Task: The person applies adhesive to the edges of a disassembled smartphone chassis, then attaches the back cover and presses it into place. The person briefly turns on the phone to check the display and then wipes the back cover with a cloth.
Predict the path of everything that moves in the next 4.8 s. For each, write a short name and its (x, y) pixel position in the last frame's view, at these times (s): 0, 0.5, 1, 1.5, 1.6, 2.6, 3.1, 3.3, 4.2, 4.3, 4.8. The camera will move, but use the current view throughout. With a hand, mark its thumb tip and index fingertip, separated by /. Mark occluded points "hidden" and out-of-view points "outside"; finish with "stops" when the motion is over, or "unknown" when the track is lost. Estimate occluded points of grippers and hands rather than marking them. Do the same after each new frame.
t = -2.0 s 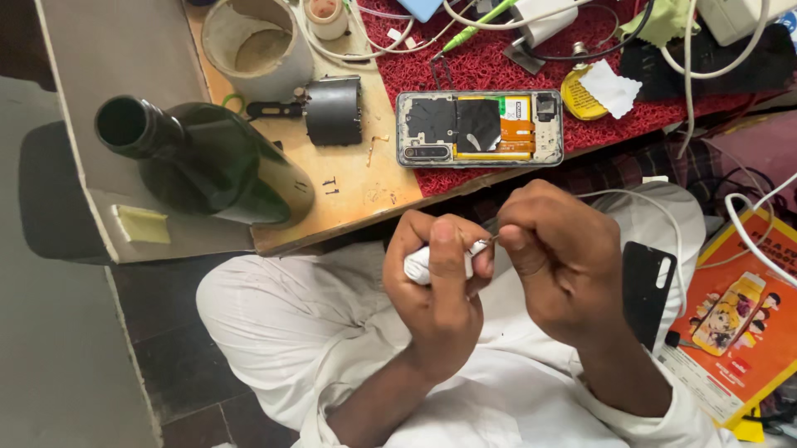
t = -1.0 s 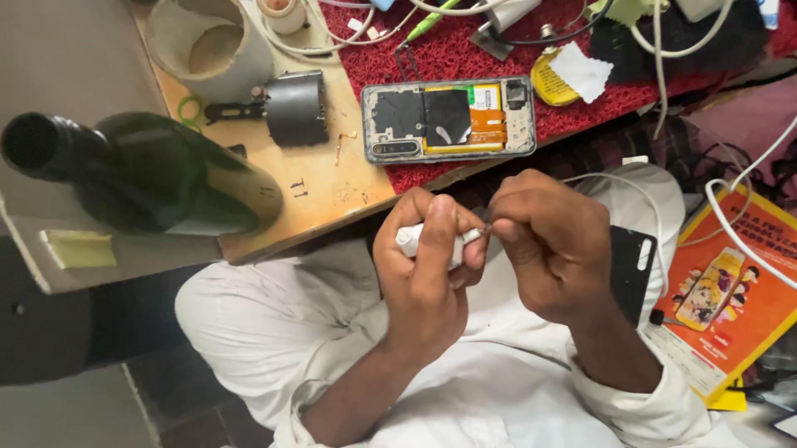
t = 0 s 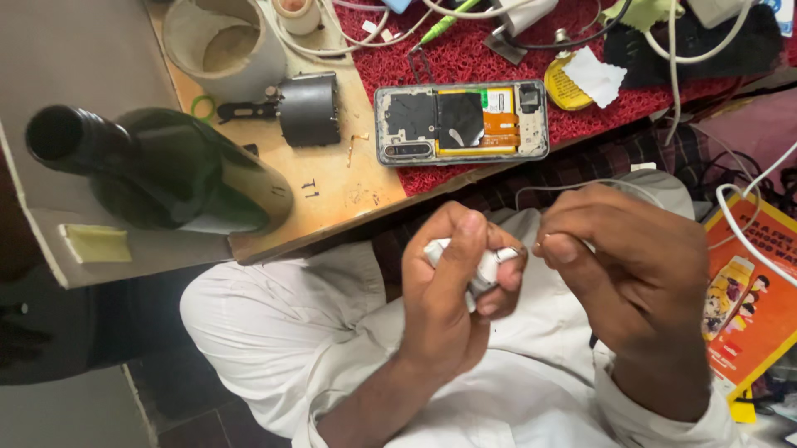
white glue tube: (476, 268) (425, 258) (447, 268) (444, 266) (451, 267) (469, 277) (457, 282) (459, 281) (385, 297) (375, 298) (363, 291)
thin brass pin with looped end: (540, 241) (716, 199) (496, 251) (489, 243) (491, 243) (509, 256) (513, 280) (512, 276) hidden hidden hidden
left hand: (466, 222)/(490, 246) (405, 209)/(428, 228) (416, 219)/(457, 234) (418, 223)/(447, 230) (426, 222)/(453, 232) (459, 247)/(473, 252) (470, 260)/(480, 259) (474, 259)/(480, 259) (364, 267)/(386, 267) (355, 269)/(375, 269) (337, 261)/(360, 257)
right hand: (543, 237)/(553, 240) (726, 192)/(701, 204) (510, 260)/(524, 231) (506, 248)/(522, 228) (503, 245)/(522, 225) (494, 274)/(519, 251) (491, 297)/(521, 268) (489, 286)/(520, 263) (426, 146)/(422, 128) (361, 98)/(352, 85) (321, 102)/(307, 91)

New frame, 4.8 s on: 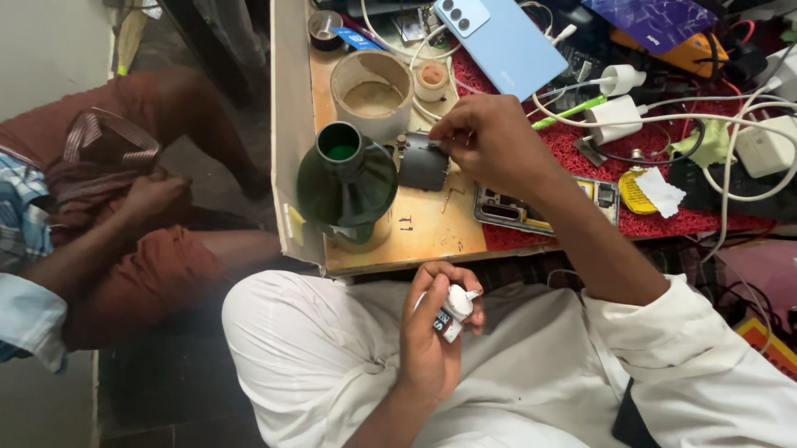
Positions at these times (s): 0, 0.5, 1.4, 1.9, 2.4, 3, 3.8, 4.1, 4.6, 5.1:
white glue tube: (453, 311) (476, 294) (538, 290) (532, 272) (573, 278) (564, 269) (586, 290) (593, 280) (569, 263) (530, 242)
left hand: (437, 280)/(453, 280) (444, 267)/(467, 269) (532, 293)/(544, 291) (529, 277)/(537, 280) (557, 290)/(569, 310) (558, 285)/(561, 317) (626, 314)/(619, 261) (607, 305)/(605, 260) (569, 272)/(563, 248) (523, 248)/(523, 237)
right hand: (443, 146)/(435, 136) (501, 303)/(488, 263) (558, 307)/(549, 275) (693, 366)/(745, 270) (582, 314)/(602, 291) (586, 296)/(555, 255) (597, 299)/(587, 287) (614, 296)/(596, 286) (571, 279)/(565, 249) (528, 252)/(534, 241)

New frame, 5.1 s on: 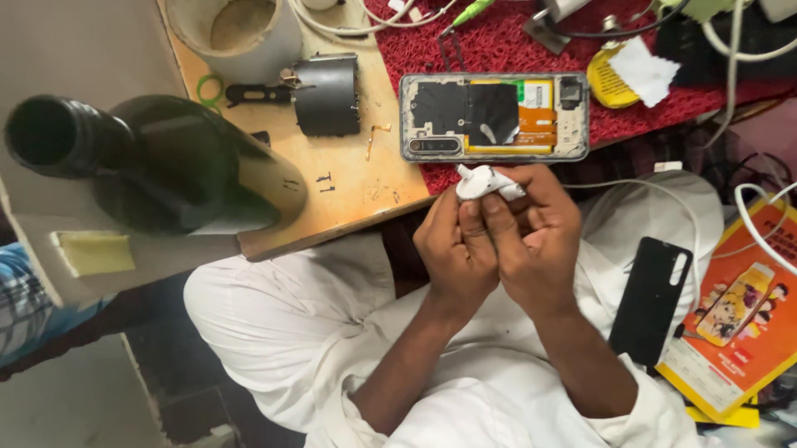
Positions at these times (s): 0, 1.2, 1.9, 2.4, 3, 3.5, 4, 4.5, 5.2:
white glue tube: (486, 185) (593, 242) (617, 261) (628, 253) (630, 103) (618, 101) (683, 110) (486, 243) (529, 264)
left hand: (475, 196)/(478, 179) (564, 262)/(549, 239) (601, 281)/(584, 260) (609, 273)/(592, 246) (446, 173)/(434, 158) (451, 190)/(438, 171) (472, 206)/(457, 182) (483, 255)/(469, 221) (524, 283)/(525, 260)
right hand: (485, 198)/(491, 183) (686, 199)/(589, 229) (715, 203)/(636, 255) (768, 199)/(662, 249) (679, 5)/(666, 71) (667, 12)/(657, 75) (790, 22)/(709, 92) (520, 261)/(516, 232) (544, 271)/(533, 242)

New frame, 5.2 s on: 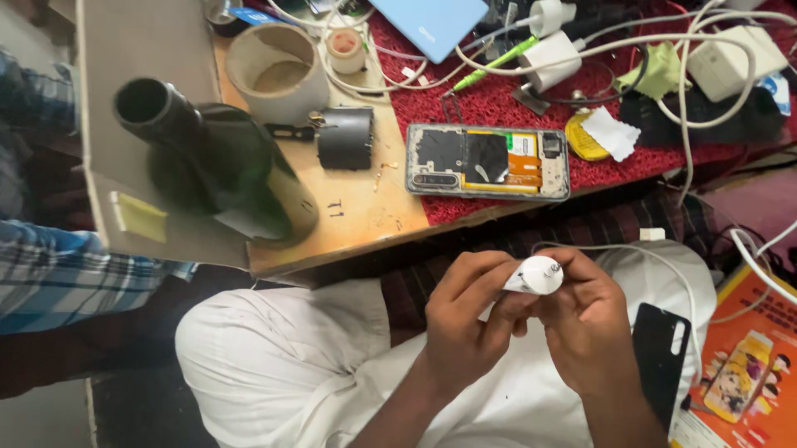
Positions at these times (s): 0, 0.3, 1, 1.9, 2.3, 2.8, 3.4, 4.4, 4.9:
white glue tube: (533, 276) (494, 258) (483, 260) (395, 285) (397, 285) (417, 306) (428, 307) (439, 312) (458, 307)
thin brass pin with looped end: hidden hidden hidden hidden hidden (450, 283) (457, 280) (457, 284) (485, 287)
left hand: (531, 288)/(530, 269) (475, 249)/(496, 262) (465, 264)/(480, 272) (344, 250)/(403, 246) (348, 243)/(406, 245) (374, 261)/(429, 265) (379, 254)/(436, 278) (405, 283)/(441, 289) (431, 284)/(457, 286)
right hand: (547, 285)/(535, 262) (502, 300)/(527, 265) (487, 295)/(499, 296) (319, 104)/(312, 105) (431, 181)/(429, 167) (463, 279)/(450, 275) (464, 278)/(463, 264) (455, 303)/(464, 292) (486, 296)/(492, 278)

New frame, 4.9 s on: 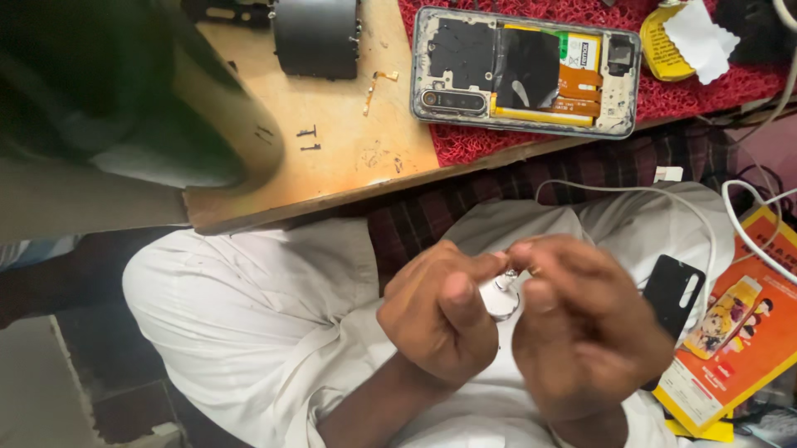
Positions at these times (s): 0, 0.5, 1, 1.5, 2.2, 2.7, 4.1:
white glue tube: (497, 299) (483, 292) (479, 287) (485, 290) (483, 283) (466, 268) (484, 280)
thin brass pin with looped end: (532, 270) (533, 277) (527, 270) (526, 275) (525, 267) (699, 210) (536, 261)
left hand: (465, 269)/(491, 263) (432, 249)/(483, 263) (444, 224)/(468, 233) (460, 223)/(484, 234) (462, 214)/(484, 231) (442, 199)/(467, 215) (460, 209)/(483, 231)
right hand: (532, 282)/(544, 258) (549, 280)/(549, 273) (549, 269)/(545, 264) (544, 270)/(546, 266) (537, 255)/(536, 246) (647, 210)/(657, 220) (550, 256)/(566, 252)

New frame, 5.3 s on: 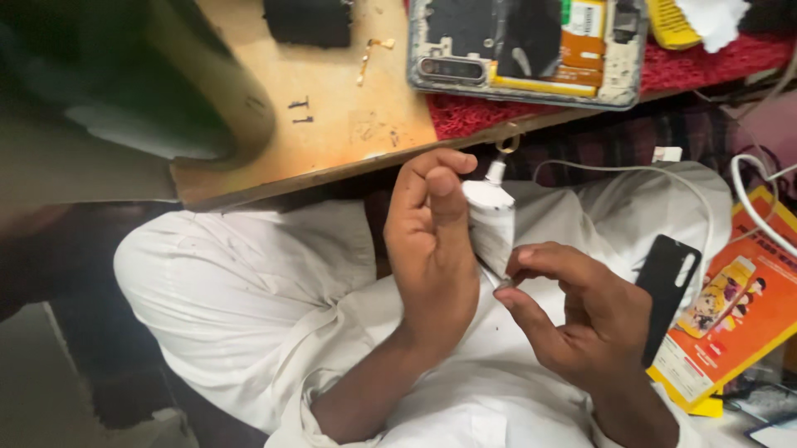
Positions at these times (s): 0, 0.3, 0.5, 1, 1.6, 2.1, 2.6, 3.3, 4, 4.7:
white glue tube: (491, 224) (540, 189) (531, 173) (535, 183) (542, 193) (537, 171) (543, 185) (571, 186) (594, 175) (608, 169)
thin brass pin with looped end: (507, 142) (536, 97) (514, 78) (510, 99) (576, 150) (541, 75) (557, 112) (519, 139) (551, 166) (533, 152)
left hand: (442, 178)/(467, 168) (536, 227)/(518, 142) (525, 221)/(530, 203) (519, 224)/(536, 234) (509, 215)/(525, 202) (508, 193)/(526, 215) (532, 214)/(530, 194) (555, 220)/(553, 243) (545, 181)/(547, 144) (497, 150)/(495, 142)
right hand: (503, 292)/(532, 256) (581, 243)/(631, 250) (569, 235)/(616, 233) (548, 237)/(569, 210) (543, 219)/(551, 223) (535, 222)/(556, 190) (542, 218)/(563, 198) (589, 210)/(565, 147) (615, 183)/(584, 167) (620, 185)/(613, 140)

